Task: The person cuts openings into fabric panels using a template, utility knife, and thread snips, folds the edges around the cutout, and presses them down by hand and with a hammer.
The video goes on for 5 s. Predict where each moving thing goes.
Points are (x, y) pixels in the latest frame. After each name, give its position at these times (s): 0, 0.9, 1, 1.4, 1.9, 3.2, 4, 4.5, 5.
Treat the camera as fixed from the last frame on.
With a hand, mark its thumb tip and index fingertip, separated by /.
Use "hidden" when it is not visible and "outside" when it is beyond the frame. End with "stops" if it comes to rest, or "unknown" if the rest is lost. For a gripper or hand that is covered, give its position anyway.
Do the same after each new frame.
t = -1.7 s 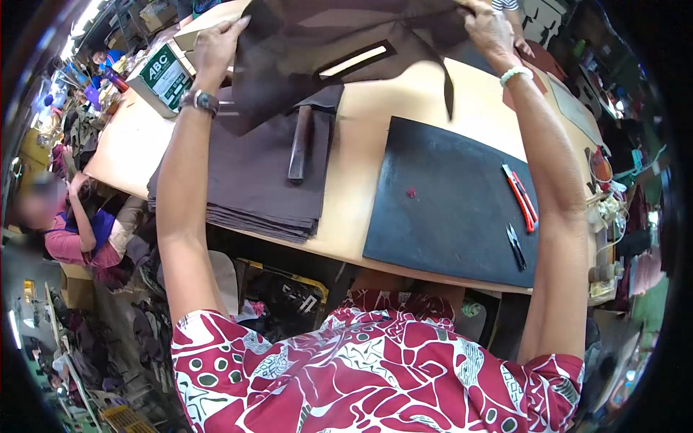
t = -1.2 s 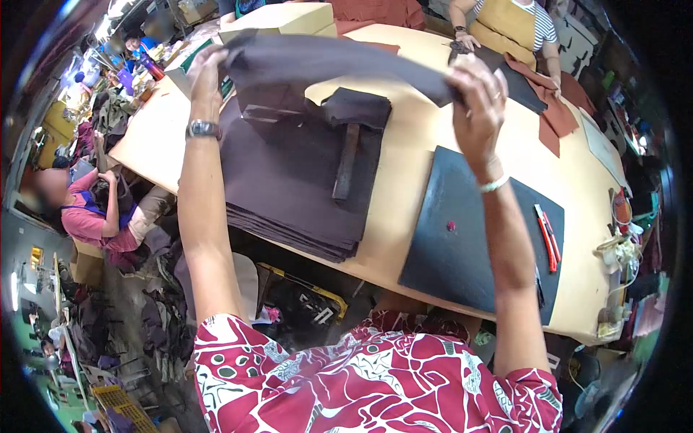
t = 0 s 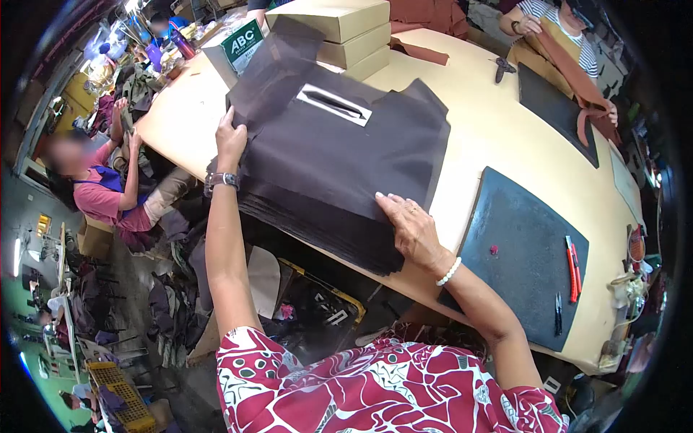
dark fabric panel with white slot frame: (336, 146) (339, 174) (339, 175) (340, 173) (339, 177) (325, 170) (345, 154) stops
hammer with dark handle: (392, 167) (392, 167) (392, 167) (392, 167) (392, 167) hidden (375, 189) (389, 151) (389, 151)
left hand: (239, 126)/(231, 107) (323, 113)/(335, 103) (325, 112)/(335, 107) (332, 114)/(341, 108) (344, 113)/(349, 109) (332, 116)/(321, 108) (338, 123)/(325, 111) (333, 122)/(321, 109) (364, 117)/(336, 95)
right hand: (398, 220)/(380, 194) (479, 256)/(484, 235) (488, 273)/(486, 255) (527, 308)/(528, 299) (470, 409)/(476, 405) (414, 159)/(413, 149) (382, 205)/(380, 169) (368, 214)/(394, 180) (526, 346)/(533, 341)

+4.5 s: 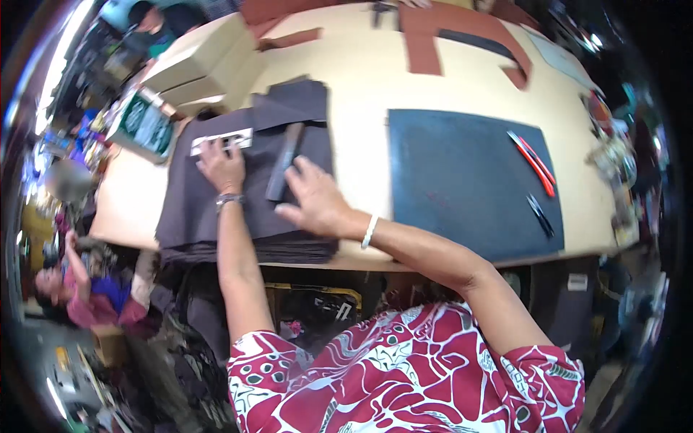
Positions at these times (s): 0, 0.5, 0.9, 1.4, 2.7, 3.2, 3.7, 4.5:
dark fabric panel with white slot frame: (577, 306) (577, 306) (577, 306) (576, 290) (640, 239) (630, 235) (624, 228) (568, 176)
left hand: (231, 144)/(217, 138) (253, 126)/(224, 119) (492, 203)/(494, 170) (506, 212)/(504, 183) (495, 150)/(487, 145) outside outside (377, 350)/(374, 356)
right hand: (281, 211)/(292, 169) (516, 263)/(521, 255) (574, 314)/(577, 315) (575, 313)/(574, 321) (617, 257)/(610, 250) (612, 255)/(607, 247) (609, 249)/(605, 241) (534, 159)/(536, 139)

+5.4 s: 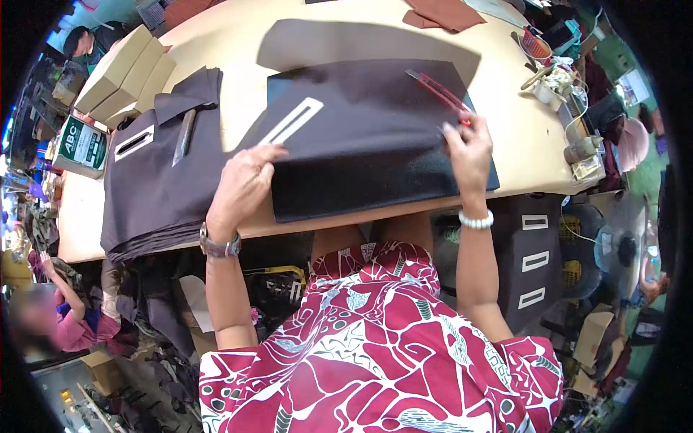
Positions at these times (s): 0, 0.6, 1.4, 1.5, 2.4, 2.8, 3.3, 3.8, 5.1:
dark fabric panel with white slot frame: (352, 135) (357, 175) (310, 196) (295, 200) (322, 164) (323, 170) (342, 163) (319, 176) (319, 176)
red utility knife: (441, 94) (441, 94) (441, 94) (441, 94) (441, 94) (441, 94) (441, 94) (426, 79) (332, 110)
black thread snips: (455, 151) (455, 151) (455, 151) (455, 151) (478, 154) (488, 155) (440, 143) stops
left hand: (267, 165)/(280, 153) (346, 196)/(331, 163) (203, 179)/(198, 171) (166, 179)/(156, 174) (399, 175)/(383, 138) (399, 176)/(385, 139) (399, 174)/(381, 134) (350, 150)/(305, 106) (353, 156)/(306, 105)
right hand: (446, 126)/(456, 115) (443, 249)/(497, 230) (302, 207)/(293, 160) (297, 215)/(286, 179) (456, 131)/(461, 131) (494, 167)/(497, 168) (458, 146)/(463, 143) (431, 91)/(442, 88) (345, 116)/(330, 99)

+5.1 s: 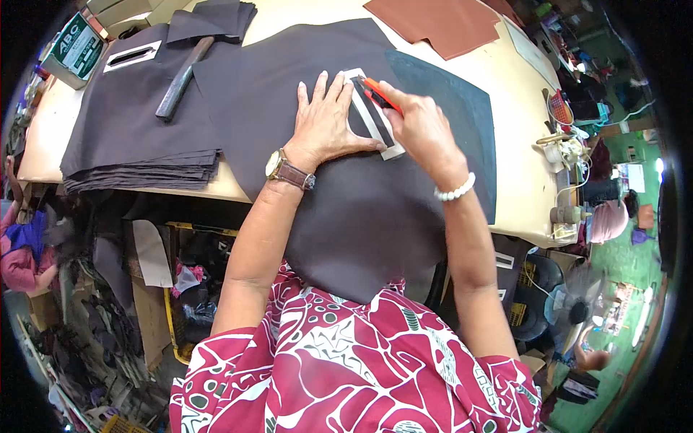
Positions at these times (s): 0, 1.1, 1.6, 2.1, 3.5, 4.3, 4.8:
dark fabric panel with white slot frame: (330, 157) (330, 157) (330, 157) (348, 151) (360, 157) stops
red utility knife: (384, 97) (402, 126) (431, 156) (482, 129) (484, 136) stops
black thread snips: (459, 162) (459, 162) (459, 162) (459, 162) (389, 158) (394, 162) (393, 169)
right hand: (392, 108)/(382, 84) (412, 146)/(403, 117) (436, 167)/(434, 145) (488, 132)/(491, 134) (390, 159)/(386, 138) (405, 155)/(399, 158) (396, 161)/(397, 164)

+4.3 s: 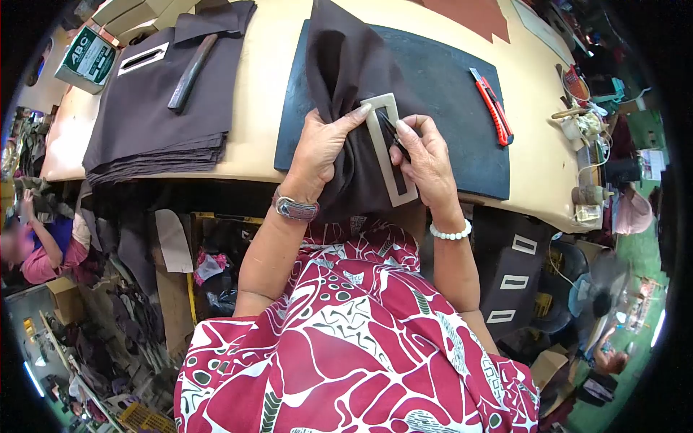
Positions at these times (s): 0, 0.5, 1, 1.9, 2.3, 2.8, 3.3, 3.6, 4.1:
dark fabric panel with white slot frame: (357, 124) (358, 126) (369, 124) (378, 130) (378, 128) (367, 127) (360, 130) (335, 162) (200, 41)
black thread snips: (392, 132) (392, 139) (395, 159) (403, 171) (407, 177) (411, 122) (460, 162) (426, 162) hidden
left hand: (365, 108)/(357, 101) (368, 112)/(362, 104) (375, 126)/(376, 124) (393, 134)/(395, 128) (388, 148)/(391, 139) (378, 151)/(380, 135) (340, 93)/(299, 59) (392, 166)/(425, 123) (133, 38)/(122, 42)
right hand: (401, 122)/(398, 128) (394, 130)/(397, 134) (406, 154)/(401, 162) (424, 169)/(438, 150) (408, 176)/(405, 151) (391, 133)/(398, 128) (438, 163)/(441, 162) (415, 169)/(419, 149) (485, 148)/(472, 135)

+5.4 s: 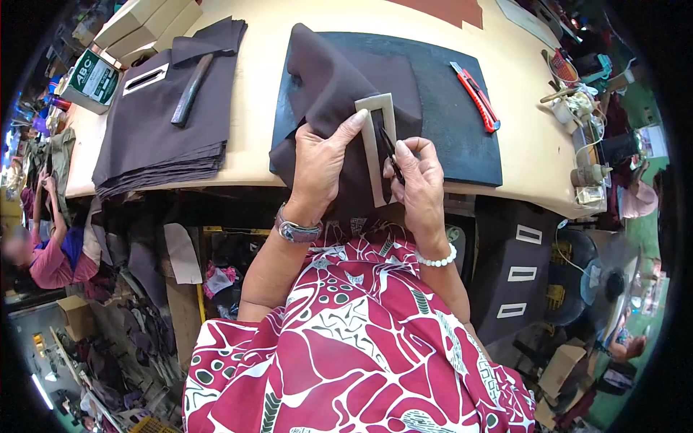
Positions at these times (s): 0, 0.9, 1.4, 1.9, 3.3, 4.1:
dark fabric panel with white slot frame: (346, 119) (348, 117) (356, 106) (365, 102) (377, 94) (359, 108)
black thread snips: (391, 154) (391, 149) (398, 159) (399, 151) (414, 140) (465, 132)
left hand: (362, 115)/(363, 105) (366, 125)/(368, 119) (369, 113)/(367, 103) (381, 126)/(377, 117) (398, 118)/(392, 100) (375, 104)/(370, 93)
right hand: (399, 144)/(400, 146) (395, 135)/(399, 137) (408, 144)/(403, 150) (411, 139)/(408, 145) (425, 131)/(426, 140) (461, 129)/(471, 119)

